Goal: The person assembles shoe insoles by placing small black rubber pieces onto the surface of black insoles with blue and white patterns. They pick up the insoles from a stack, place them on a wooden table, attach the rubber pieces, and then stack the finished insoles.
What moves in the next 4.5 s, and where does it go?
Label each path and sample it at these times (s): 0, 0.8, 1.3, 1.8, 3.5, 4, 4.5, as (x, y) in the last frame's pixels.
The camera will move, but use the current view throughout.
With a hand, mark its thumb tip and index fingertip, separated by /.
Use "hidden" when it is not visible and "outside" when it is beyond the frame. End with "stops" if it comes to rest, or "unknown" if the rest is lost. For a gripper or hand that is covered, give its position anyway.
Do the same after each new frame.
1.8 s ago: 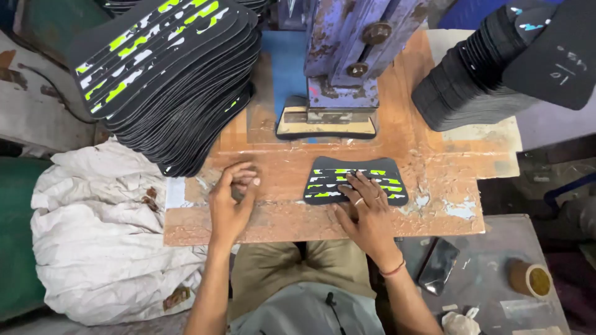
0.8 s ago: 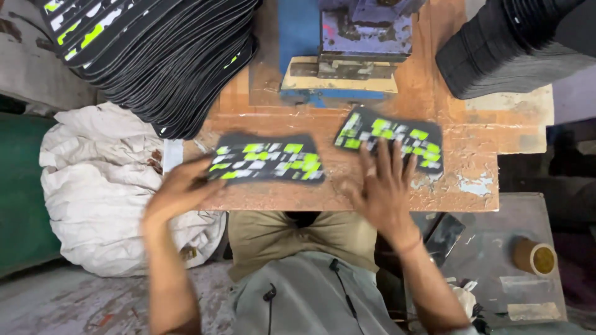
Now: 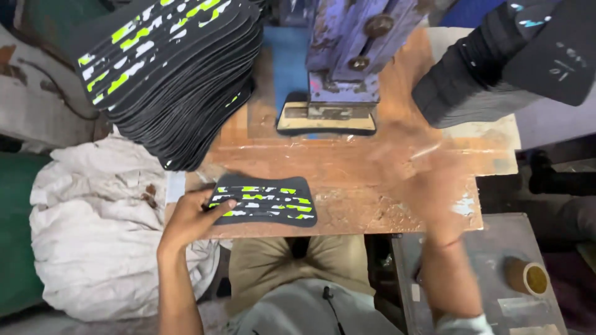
black insole with green and white pattern: (264, 201) (244, 176) (196, 136) (128, 79) (128, 79) (128, 79) hidden
black insole with green and white pattern: (326, 131) (326, 131) (326, 131) (326, 131) (260, 185) (229, 130) (174, 30)
black insole with green pattern and marked back: hidden (516, 128) (379, 159) (362, 166) (323, 132) stops
left hand: (233, 205)/(233, 200) (187, 198)/(179, 186) (103, 163)/(97, 160) (277, 141)/(264, 128) (230, 195)/(229, 193) (183, 151)/(169, 138) (189, 90)/(139, 16)
right hand: (380, 156)/(386, 133) (539, 192)/(529, 201) (370, 198)/(365, 182) (346, 187)/(350, 171) (322, 203)/(324, 174) (325, 199)/(329, 172) (325, 203)/(327, 180)

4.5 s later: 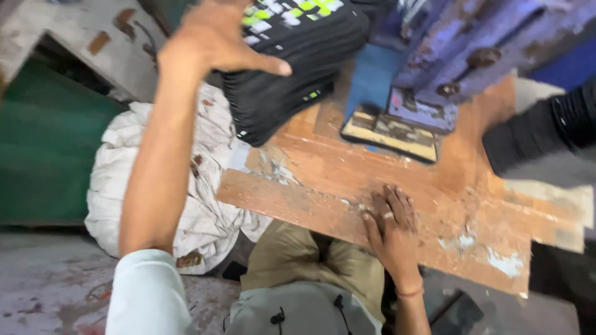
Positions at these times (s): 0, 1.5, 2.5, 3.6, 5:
black insole with green and white pattern: (284, 17) (223, 54) hidden hidden hidden
black insole with green pattern and marked back: (386, 148) (366, 165) (290, 33) (274, 19) (274, 19)
left hand: (280, 74)/outside (324, 171)/(329, 156) (218, 65)/(255, 36) (380, 200)/(383, 191) (523, 178)/(501, 148)
right hand: (367, 216)/(376, 196) (374, 218)/(380, 206) (376, 212)/(378, 207) (575, 231)/(582, 221) (554, 136)/(549, 125)

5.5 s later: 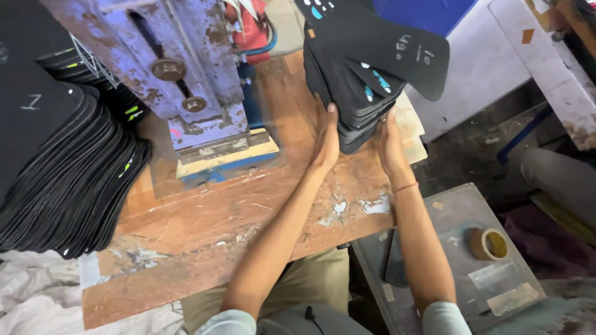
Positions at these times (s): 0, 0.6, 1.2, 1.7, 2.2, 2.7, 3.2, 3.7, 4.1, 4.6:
tall stack of black insoles with blue pattern: (354, 93) (325, 52) (319, 49) (301, 69) stops
black insole with handwritten numbers: (386, 45) outside outside outside hidden hidden hidden hidden hidden hidden
small bundle of black insoles with blue pattern: hidden hidden hidden hidden hidden outside outside (384, 21) (350, 210) (284, 222)
left hand: (330, 106)/(315, 94) (346, 92)/(303, 88) (346, 92)/(302, 84) (342, 231)/(331, 189) (226, 275)/(213, 260) (241, 272)/(229, 257) (244, 272)/(233, 260) (231, 267)/(224, 252) (220, 259)/(229, 205) (187, 253)/(214, 231)
right hand: (390, 108)/(377, 96) (366, 62)/(357, 55) outside outside unknown

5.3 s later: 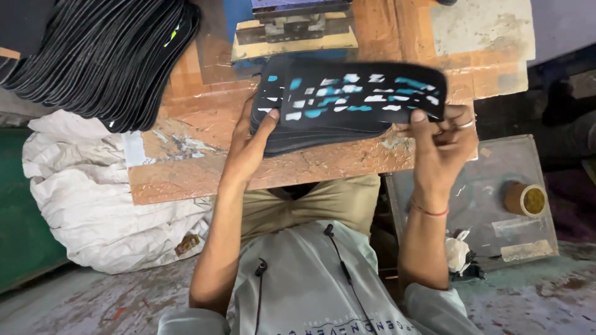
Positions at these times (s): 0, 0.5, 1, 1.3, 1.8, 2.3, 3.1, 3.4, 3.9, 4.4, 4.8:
small bundle of black insoles with blue pattern: (340, 104) (334, 109) (487, 68) (507, 26) (490, 35) (474, 37) stops
black insole with blue and white pattern: hidden hidden hidden hidden hidden outside (304, 113) (305, 111) (299, 112) (295, 110) (300, 111)
left hand: (274, 112)/(265, 90) (263, 110)/(267, 94) (442, 77)/(433, 22) (461, 20)/outside (461, 26)/outside (304, 130)/(298, 103) (266, 134)/(246, 98) (249, 120)/(238, 96) (243, 116)/(236, 93) (239, 115)/(233, 93) (230, 111)/(225, 88)
right hand: (416, 112)/(426, 109) (388, 120)/(408, 99) (522, 100)/(525, 88) (539, 53)/(559, 44) outside outside (340, 127)/(353, 97) (351, 119)/(368, 88) (356, 114)/(364, 90) (356, 111)/(363, 85) (359, 110)/(370, 85)

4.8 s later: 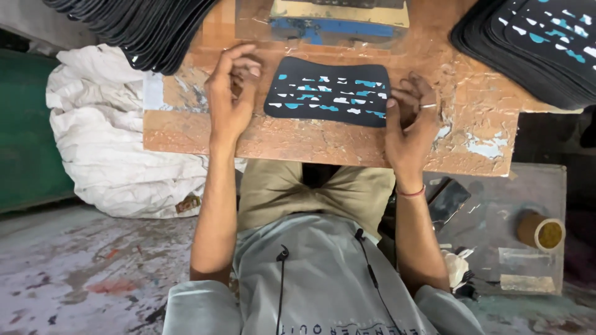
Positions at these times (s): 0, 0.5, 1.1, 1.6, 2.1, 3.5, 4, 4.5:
black insole with blue and white pattern: (328, 92) (331, 85) (337, 32) (337, 34) (337, 34) (334, 38) (399, 73) (399, 72)
left hand: (256, 76)/(256, 49) (233, 61)/(226, 32) (262, 45)/(273, 21) (248, 32)/outside (251, 38)/outside (249, 5)/outside outside (245, 7)/outside
right hand: (393, 102)/(412, 77) (288, 140)/(307, 96) (293, 78)/(304, 35) (307, 92)/(315, 54) (400, 66)/(416, 45) (392, 55)/(396, 47) (434, 127)/(434, 131) (435, 128)/(436, 129)

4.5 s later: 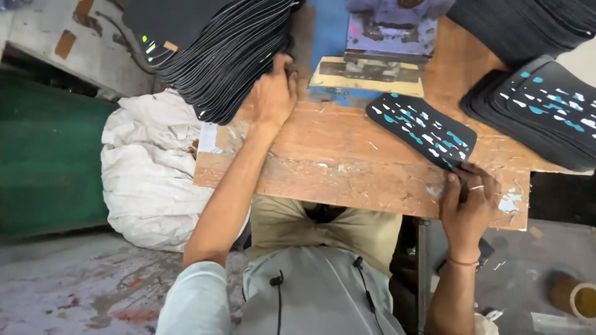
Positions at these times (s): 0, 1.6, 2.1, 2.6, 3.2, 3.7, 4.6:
black insole with blue and white pattern: (421, 128) (426, 133) (425, 131) (424, 128) (426, 127) (429, 133) (444, 135)
left hand: (293, 75)/(290, 62) outside (304, 91)/(289, 64) (322, 112)/(323, 98) (314, 124)/(315, 103) (322, 122)/(325, 106) unknown
right hand: (455, 176)/(456, 177) (458, 178)/(461, 175) (458, 174)/(459, 174) (454, 173)/(457, 172) (453, 172)/(457, 172) (455, 177)/(460, 173) (484, 184)/(485, 188)

